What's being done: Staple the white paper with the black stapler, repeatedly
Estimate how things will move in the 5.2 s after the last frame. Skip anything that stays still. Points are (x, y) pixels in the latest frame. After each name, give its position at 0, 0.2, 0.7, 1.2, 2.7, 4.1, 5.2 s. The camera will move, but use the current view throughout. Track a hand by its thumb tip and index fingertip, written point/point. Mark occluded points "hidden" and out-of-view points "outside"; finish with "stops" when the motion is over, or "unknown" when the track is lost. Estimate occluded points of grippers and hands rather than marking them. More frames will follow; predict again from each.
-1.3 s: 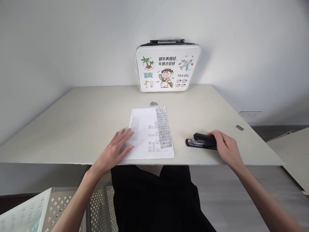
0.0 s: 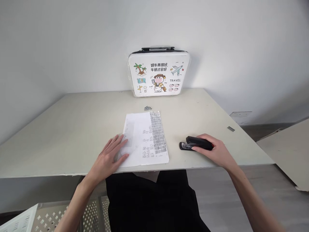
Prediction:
white printed paper: (144, 139) (144, 139) (153, 143) (160, 142) (198, 127) stops
black stapler: (196, 144) (196, 144) (202, 137) (204, 136) (153, 139) (142, 146) (150, 142)
left hand: (128, 155)/(129, 139) (128, 156)/(130, 140) (136, 161)/(139, 145) (144, 159)/(146, 145) (138, 143)/(139, 150) (121, 140)/(130, 136) (125, 141)/(127, 137)
right hand: (193, 147)/(195, 143) (193, 147)/(194, 143) (199, 138)/(201, 135) (201, 137)/(203, 135) (150, 142)/(151, 137) (151, 151)/(142, 153) (163, 144)/(149, 143)

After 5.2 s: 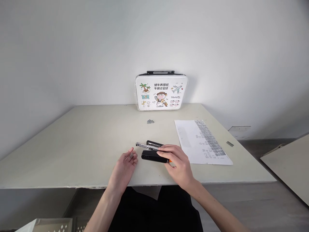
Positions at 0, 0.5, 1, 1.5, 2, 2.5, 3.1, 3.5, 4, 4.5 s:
black stapler: (155, 153) (153, 148) (141, 127) stops
long staple strip: hidden (138, 155) (138, 154) (143, 155) (205, 142) (230, 146) stops
left hand: (132, 152)/(134, 148) (144, 155)/(146, 152) (135, 153)/(140, 147) (138, 149)/(146, 147) (137, 149)/(139, 149) (134, 151)/(135, 152) stops
right hand: (167, 156)/(155, 154) (154, 151)/(153, 145) (141, 129)/(142, 125) (145, 155)/(143, 157) (207, 145)/(206, 143) (231, 149)/(233, 146) (171, 159)/(169, 161) (171, 157)/(169, 160) (172, 157)/(170, 160) (174, 157)/(171, 160)

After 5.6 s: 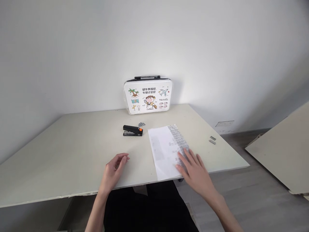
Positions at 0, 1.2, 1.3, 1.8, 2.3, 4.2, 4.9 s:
white printed paper: (170, 151) (138, 165) (132, 164) (124, 163) (123, 162) (103, 166) (102, 166)
black stapler: (133, 131) (131, 128) (130, 128) (117, 131) stops
left hand: (127, 157)/(128, 157) (129, 179)/(135, 165) (123, 177)/(129, 165) (111, 168)/(113, 156) (109, 162)/(111, 150) (92, 164)/(94, 155) (77, 157)/(81, 156)
right hand: (178, 167)/(177, 154) (133, 129)/(133, 125) (132, 129)/(133, 125) (140, 126)/(138, 122) (167, 130)/(166, 133) unknown

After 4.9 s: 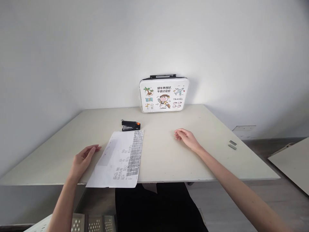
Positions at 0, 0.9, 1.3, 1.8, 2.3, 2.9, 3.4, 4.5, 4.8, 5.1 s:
black stapler: (131, 126) (131, 126) (131, 125) (153, 120) (177, 130) (177, 131) (177, 131) (176, 132) (176, 133) (183, 143)
short staple piece: hidden hidden hidden (123, 118) (123, 118) (123, 118) hidden hidden (151, 124) (164, 136)
left hand: (96, 147)/(99, 147) (116, 137)/(116, 131) (131, 125)/(129, 124) (151, 121)/(150, 119) (177, 131)/(175, 128) (160, 131)/(158, 123) (130, 124)/(125, 119) (140, 126)/(139, 127) (150, 126)/(148, 127) (160, 135)/(163, 136)
right hand: (178, 131)/(176, 133) (177, 130)/(175, 133) (177, 130)/(174, 133) (177, 129)/(176, 128) (180, 135)/(178, 127) (182, 134)/(179, 129) (182, 134)/(179, 129) (180, 134)/(178, 129) (177, 134)/(177, 131) (184, 143)/(183, 139)

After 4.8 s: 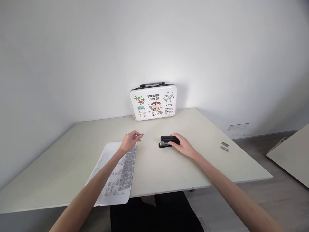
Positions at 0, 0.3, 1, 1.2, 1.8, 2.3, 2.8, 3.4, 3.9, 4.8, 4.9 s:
black stapler: (169, 141) (175, 151) (180, 154) (180, 153) (180, 154) (180, 154) (179, 153) (179, 153) (179, 153) (180, 157) (178, 158)
short staple piece: (142, 135) (152, 147) (164, 155) (164, 154) (143, 154) (150, 151) (158, 154) (161, 154) hidden hidden hidden
left hand: (143, 136)/(141, 137) (151, 145)/(154, 146) (171, 156)/(169, 155) (169, 157)/(167, 156) (147, 148)/(150, 147) (153, 151)/(156, 150) (159, 155)/(162, 151) (162, 155)/(166, 153) (164, 156)/(165, 152) (173, 165)/(169, 155) (169, 165)/(167, 154)
right hand: (170, 142)/(170, 139) (177, 151)/(176, 147) (190, 145)/(185, 146) (185, 150)/(182, 148) (182, 154)/(181, 152) (182, 154)/(180, 152) (182, 154)/(180, 152) (181, 154)/(180, 152) (181, 155)/(180, 152) (181, 157)/(180, 154) (181, 158)/(180, 154)

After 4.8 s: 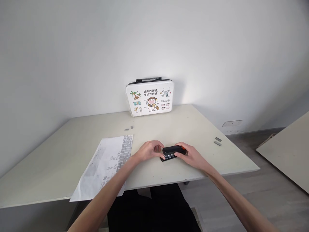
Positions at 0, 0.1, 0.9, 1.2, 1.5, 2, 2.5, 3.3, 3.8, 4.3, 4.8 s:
white printed paper: (105, 166) (105, 166) (131, 163) (138, 161) (136, 161) (140, 158) (144, 151) stops
black stapler: (173, 153) (172, 153) (172, 154) (171, 154) (172, 154) (172, 153) (173, 153) (178, 158) (173, 159) (171, 161) (179, 158)
left hand: (167, 160)/(164, 151) (163, 160)/(161, 150) (132, 160)/(131, 146) (140, 159)/(139, 146) (142, 194)/(147, 169) (144, 180)/(154, 168) (148, 171)/(161, 162) (159, 183)/(166, 167) (164, 184)/(170, 169) unknown
right hand: (175, 153)/(174, 150) (174, 153)/(174, 150) (174, 153)/(173, 150) (174, 154)/(173, 151) (173, 153)/(173, 150) (173, 154)/(173, 150) (173, 154)/(173, 151) (179, 156)/(176, 153) (164, 145)/(163, 151) (162, 148)/(161, 152) (164, 151)/(160, 145)

